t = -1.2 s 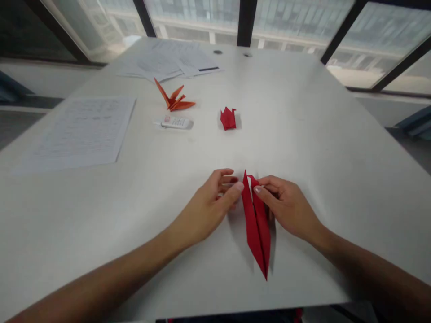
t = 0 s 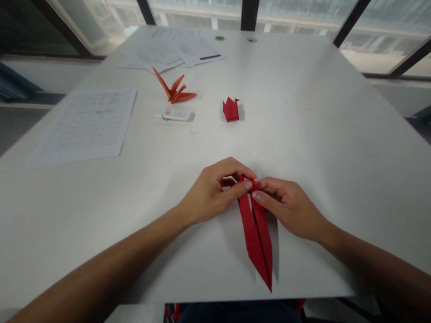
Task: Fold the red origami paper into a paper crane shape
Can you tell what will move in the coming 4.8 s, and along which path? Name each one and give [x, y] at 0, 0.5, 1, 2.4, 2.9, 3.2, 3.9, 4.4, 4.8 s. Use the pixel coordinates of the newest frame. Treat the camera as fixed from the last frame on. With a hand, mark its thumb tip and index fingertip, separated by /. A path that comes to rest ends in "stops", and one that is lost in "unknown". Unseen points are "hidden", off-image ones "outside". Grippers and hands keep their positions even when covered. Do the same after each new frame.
partly folded red origami paper: [257, 231] [257, 234] [255, 232] [255, 224] [261, 226] [266, 228] [258, 220] [256, 212] [251, 187]
left hand: [253, 184]/[256, 180] [248, 173]/[250, 175] [252, 179]/[244, 166] [246, 176]/[244, 165] [246, 180]/[245, 178] [245, 175]/[244, 177] [243, 172]/[236, 163] [247, 176]/[237, 162] [236, 162]/[226, 146]
right hand: [253, 193]/[246, 195] [251, 196]/[250, 204] [251, 199]/[249, 206] [250, 200]/[245, 193] [253, 196]/[243, 187] [253, 196]/[242, 187] [250, 201]/[244, 186] [251, 195]/[246, 184] [254, 189]/[248, 196]

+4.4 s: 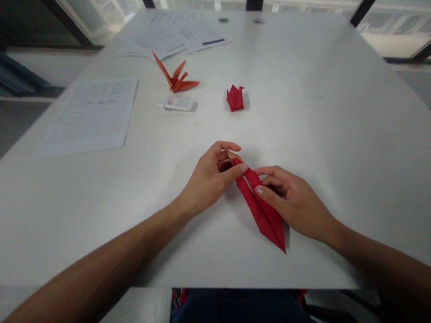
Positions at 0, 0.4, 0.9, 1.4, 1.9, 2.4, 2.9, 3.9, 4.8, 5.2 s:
partly folded red origami paper: [261, 205] [256, 179] [255, 172] [264, 163] [269, 163] [255, 173] [254, 183] [257, 185] [255, 189] [256, 188]
left hand: [252, 168]/[241, 153] [241, 153]/[230, 137] [259, 174]/[241, 146] [263, 183]/[249, 183] [264, 185]/[257, 184] [255, 173]/[242, 152] [244, 180]/[251, 172] [254, 198]/[253, 184] [240, 206]/[256, 203] [249, 209]/[262, 188]
right hand: [256, 188]/[250, 176] [259, 182]/[253, 189] [260, 177]/[253, 183] [263, 179]/[250, 176] [259, 183]/[248, 173] [261, 178]/[260, 166] [264, 186]/[257, 180] [265, 184]/[263, 188] [271, 198]/[257, 196] [272, 206]/[256, 191]

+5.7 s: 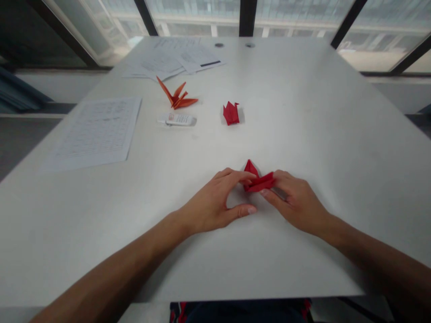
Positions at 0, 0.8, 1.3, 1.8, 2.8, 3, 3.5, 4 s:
partly folded red origami paper: [256, 180] [255, 194] [253, 195] [256, 196] [262, 196] [264, 197] [257, 205] [259, 200]
left hand: [257, 210]/[258, 182] [256, 186]/[247, 168] [258, 190]/[253, 164] [260, 190]/[252, 185] [257, 200]/[265, 197] [255, 202]/[258, 195] [258, 188]/[248, 190] [254, 195]/[252, 187]
right hand: [261, 191]/[256, 191] [265, 186]/[270, 170] [261, 189]/[264, 177] [261, 194]/[263, 184] [271, 195]/[269, 194] [273, 200]/[267, 200] [266, 191]/[272, 196] [270, 192]/[269, 196]

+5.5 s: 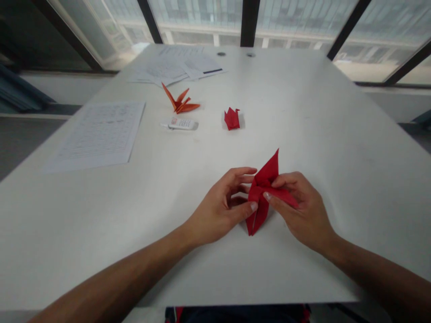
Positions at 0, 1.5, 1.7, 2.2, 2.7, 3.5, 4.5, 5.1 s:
partly folded red origami paper: [263, 193] [256, 198] [253, 193] [257, 182] [256, 183] [253, 184] [254, 187] [256, 186]
left hand: [260, 206]/[257, 174] [235, 202]/[242, 172] [238, 181]/[234, 161] [257, 194]/[248, 179] [253, 190]/[247, 188] [257, 198]/[250, 176] [258, 194]/[247, 181] [255, 190]/[253, 167]
right hand: [268, 194]/[273, 189] [273, 188]/[266, 176] [260, 204]/[253, 199] [258, 194]/[260, 168] [260, 191]/[258, 188] [261, 190]/[253, 193] [259, 195]/[258, 199] [261, 193]/[263, 190]

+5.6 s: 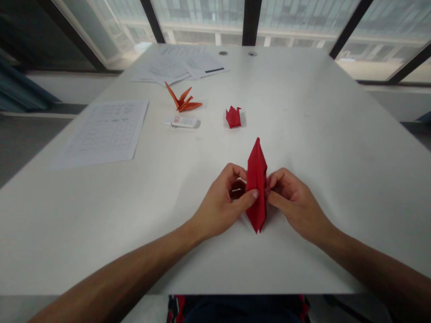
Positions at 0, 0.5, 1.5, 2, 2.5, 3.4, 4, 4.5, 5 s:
left hand: [260, 192]/[250, 183] [261, 191]/[258, 188] [251, 183]/[244, 171] [259, 194]/[256, 194] [264, 208]/[259, 183] [253, 186]/[244, 168] [253, 185]/[252, 164] [257, 190]/[255, 182] [248, 194]/[260, 182]
right hand: [263, 193]/[271, 189] [264, 193]/[260, 188] [266, 186]/[268, 181] [262, 190]/[262, 187] [261, 188]/[257, 182] [265, 186]/[270, 173] [263, 187]/[267, 183] [263, 189]/[267, 187] [267, 187]/[262, 177]

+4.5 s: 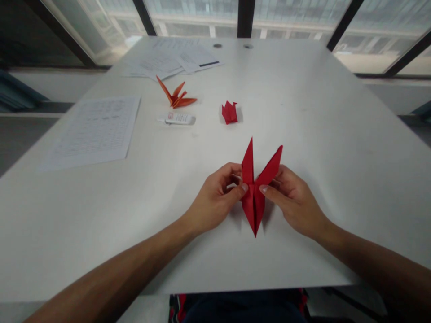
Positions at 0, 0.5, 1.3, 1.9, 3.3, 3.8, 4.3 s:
partly folded red origami paper: [255, 188] [255, 183] [253, 182] [256, 185] [252, 178] [262, 182] [263, 197]
left hand: [254, 186]/[252, 178] [244, 191]/[257, 178] [245, 196]/[256, 176] [252, 186]/[256, 179] [250, 191]/[247, 160] [258, 189]/[255, 172] [265, 198]/[259, 182]
right hand: [260, 185]/[263, 183] [264, 182]/[258, 172] [261, 194]/[258, 172] [262, 184]/[260, 181] [252, 191]/[255, 172] [253, 193]/[254, 174] [243, 206]/[239, 195]

